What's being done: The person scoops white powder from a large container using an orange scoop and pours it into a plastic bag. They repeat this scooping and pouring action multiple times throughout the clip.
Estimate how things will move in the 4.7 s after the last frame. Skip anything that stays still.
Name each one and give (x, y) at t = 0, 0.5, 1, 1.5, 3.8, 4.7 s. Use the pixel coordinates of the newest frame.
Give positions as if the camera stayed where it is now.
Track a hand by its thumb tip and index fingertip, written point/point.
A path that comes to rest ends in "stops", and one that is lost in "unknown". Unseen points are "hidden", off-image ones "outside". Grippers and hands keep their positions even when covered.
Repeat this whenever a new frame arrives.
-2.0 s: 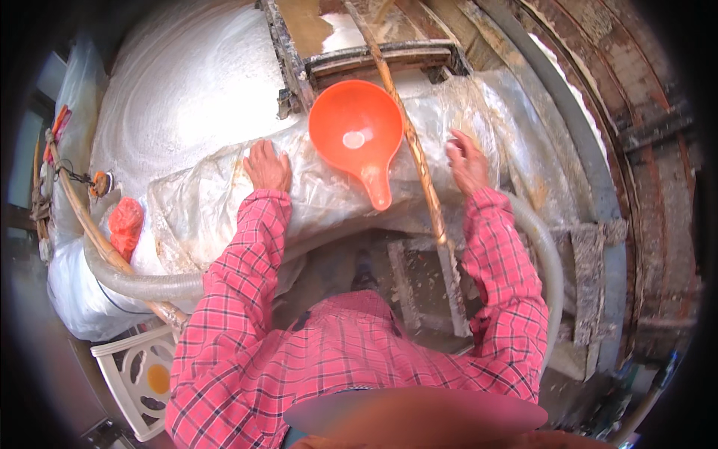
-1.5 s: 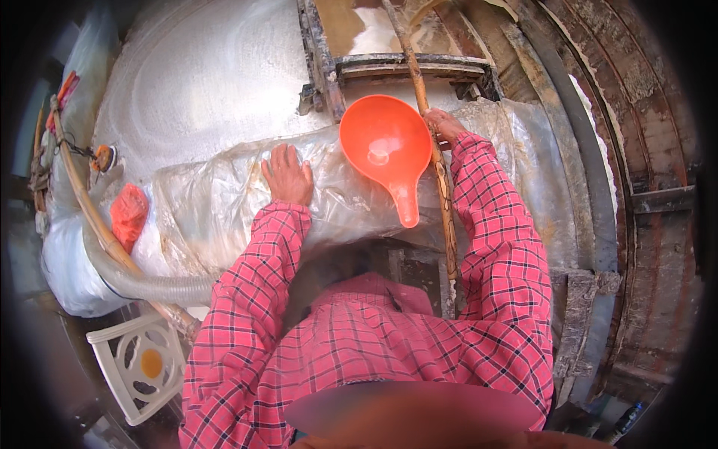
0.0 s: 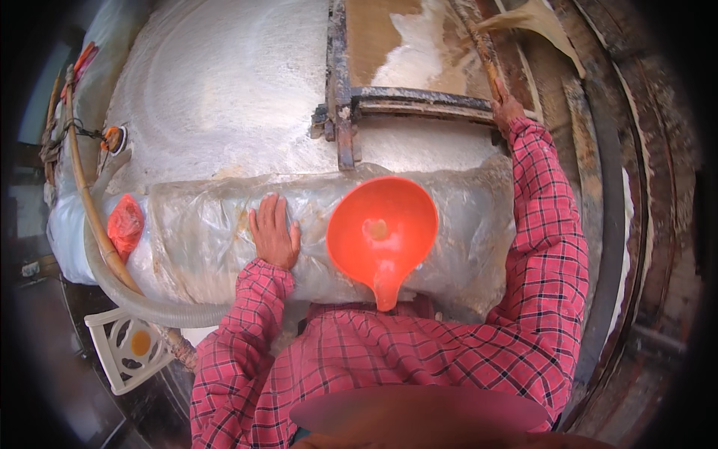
long-handled wooden scraper: (489, 62) (506, 172) (514, 120) (473, 114) (516, 165) (489, 197)
left hand: (293, 225)/(282, 201) (287, 240)/(273, 219) (288, 233)/(274, 212) (287, 232)/(274, 211) (286, 234)/(274, 214) (287, 237)/(275, 218)
right hand: (491, 97)/(493, 74) (513, 280)/(522, 245) (514, 183)/(522, 153) (479, 173)/(484, 134) (511, 245)/(527, 213) (489, 303)/(505, 265)

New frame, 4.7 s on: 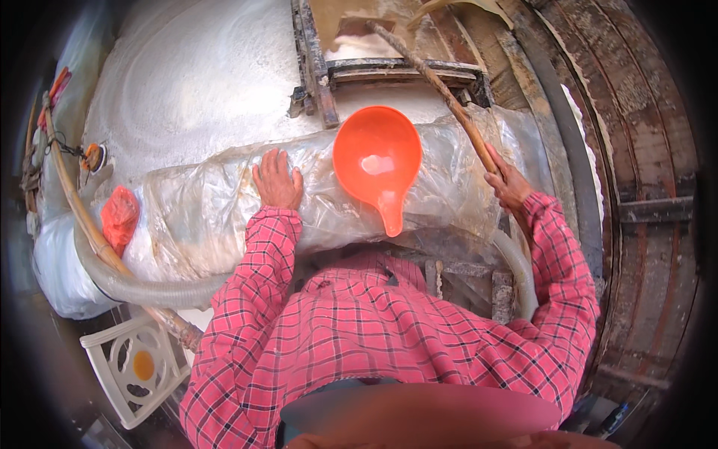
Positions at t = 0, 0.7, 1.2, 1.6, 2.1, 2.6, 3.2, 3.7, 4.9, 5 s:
long-handled wooden scraper: (458, 110) (421, 17) (381, 3) (440, 68) (463, 85) (402, 5) (429, 37) (477, 131) (454, 86) (467, 110)
left hand: (294, 171)/(282, 153) (299, 165)/(287, 145) (299, 157)/(289, 136) (298, 167)/(287, 147) (298, 169)/(289, 149) (305, 159)/(295, 137) (306, 164)/(296, 142) (298, 169)/(289, 149) stops
right hand: (488, 173)/(487, 140) (426, 44)/(429, 22) (383, 27)/(386, 9) (470, 125)/(460, 93) (487, 149)/(488, 120) (404, 24)/(405, 7) (444, 74)/(438, 47) (517, 218)/(515, 180) (480, 143)/(479, 116) (494, 172)/(493, 141)

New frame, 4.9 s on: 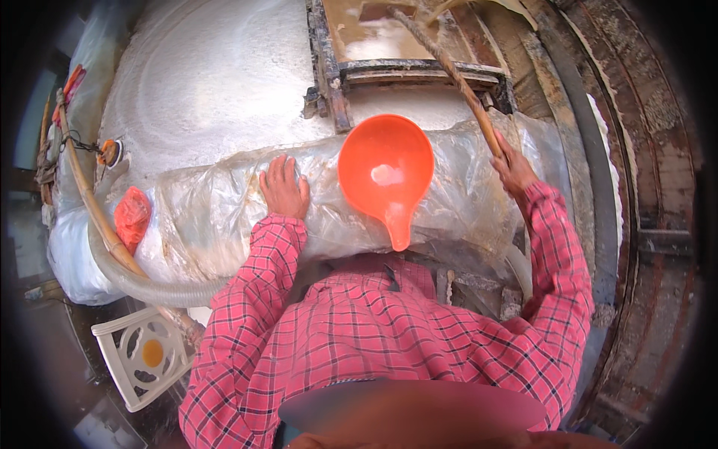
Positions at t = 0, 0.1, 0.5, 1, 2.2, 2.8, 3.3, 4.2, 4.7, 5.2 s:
long-handled wooden scraper: (469, 95) (480, 121) (474, 92) (459, 99) (475, 73) (484, 113) (462, 69) (441, 25) (358, 54) (293, 80)
left hand: (301, 179)/(291, 160) (301, 181)/(291, 162) (301, 179)/(290, 160) (301, 180)/(290, 161) (300, 180)/(290, 161) (292, 187)/(281, 169) (304, 172)/(295, 152) (297, 169)/(289, 148) (298, 157)/(291, 135) (300, 171)/(291, 151)
right hand: (494, 159)/(495, 129) (506, 193)/(508, 159) (491, 152)/(495, 121) (480, 160)/(481, 128) (486, 119)/(488, 95) (507, 194)/(513, 161) (473, 102)/(473, 77) (444, 43)/(446, 25) (357, 63)/(361, 42) (441, 115)/(445, 107)

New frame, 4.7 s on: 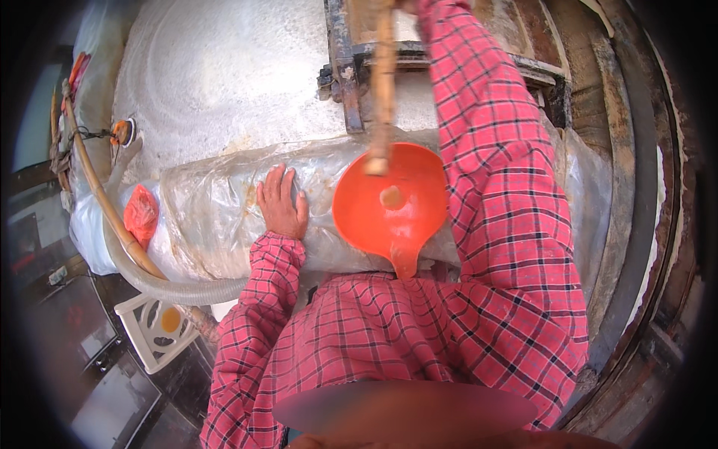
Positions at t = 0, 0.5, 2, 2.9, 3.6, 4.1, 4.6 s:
orange plastic scoop: (392, 202) (392, 202) (453, 32) (395, 34) outside hidden hidden
long-handled wooden scraper: (385, 45) (306, 69) stops
left hand: (300, 197)/(291, 174) (303, 210)/(293, 188) (309, 187)/(299, 167) (309, 187)/(300, 167) (306, 201)/(293, 176) (315, 177)/(299, 174) (315, 176)/(299, 172)
right hand: (372, 83)/(379, 51) (471, 169)/(479, 152) (475, 31)/(473, 29) (425, 32)/(422, 34) (535, 4)/(527, 6) unknown

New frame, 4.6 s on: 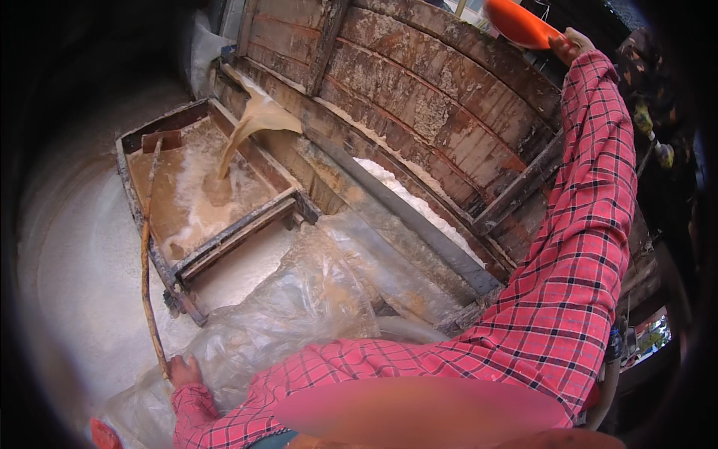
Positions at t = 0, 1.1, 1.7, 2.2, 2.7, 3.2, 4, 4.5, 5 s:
orange plastic scoop: (519, 24) hidden (206, 184) (192, 224) (183, 232) (206, 210) (207, 223) (186, 239) (184, 239)

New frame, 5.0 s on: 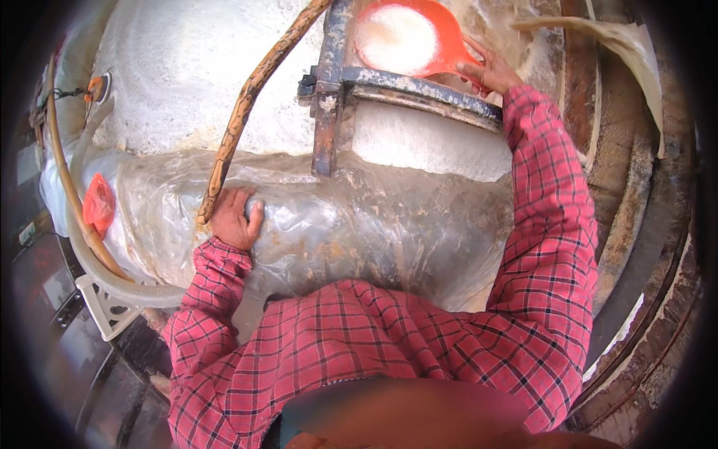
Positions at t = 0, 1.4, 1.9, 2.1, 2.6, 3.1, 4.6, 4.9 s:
orange plastic scoop: (408, 38) hidden hidden hidden hidden hidden (473, 329) (473, 329)
long-handled wooden scraper: (257, 79) (257, 79) (257, 79) (257, 79) (257, 79) (257, 79) (276, 50) (267, 23)
left hand: (258, 204)/(252, 192) (256, 200)/(246, 196) (262, 189)/(252, 186) (262, 188)/(252, 185) (265, 187)/(252, 183) (261, 199)/(251, 190) (251, 213)/(241, 205) (252, 210)/(243, 203)

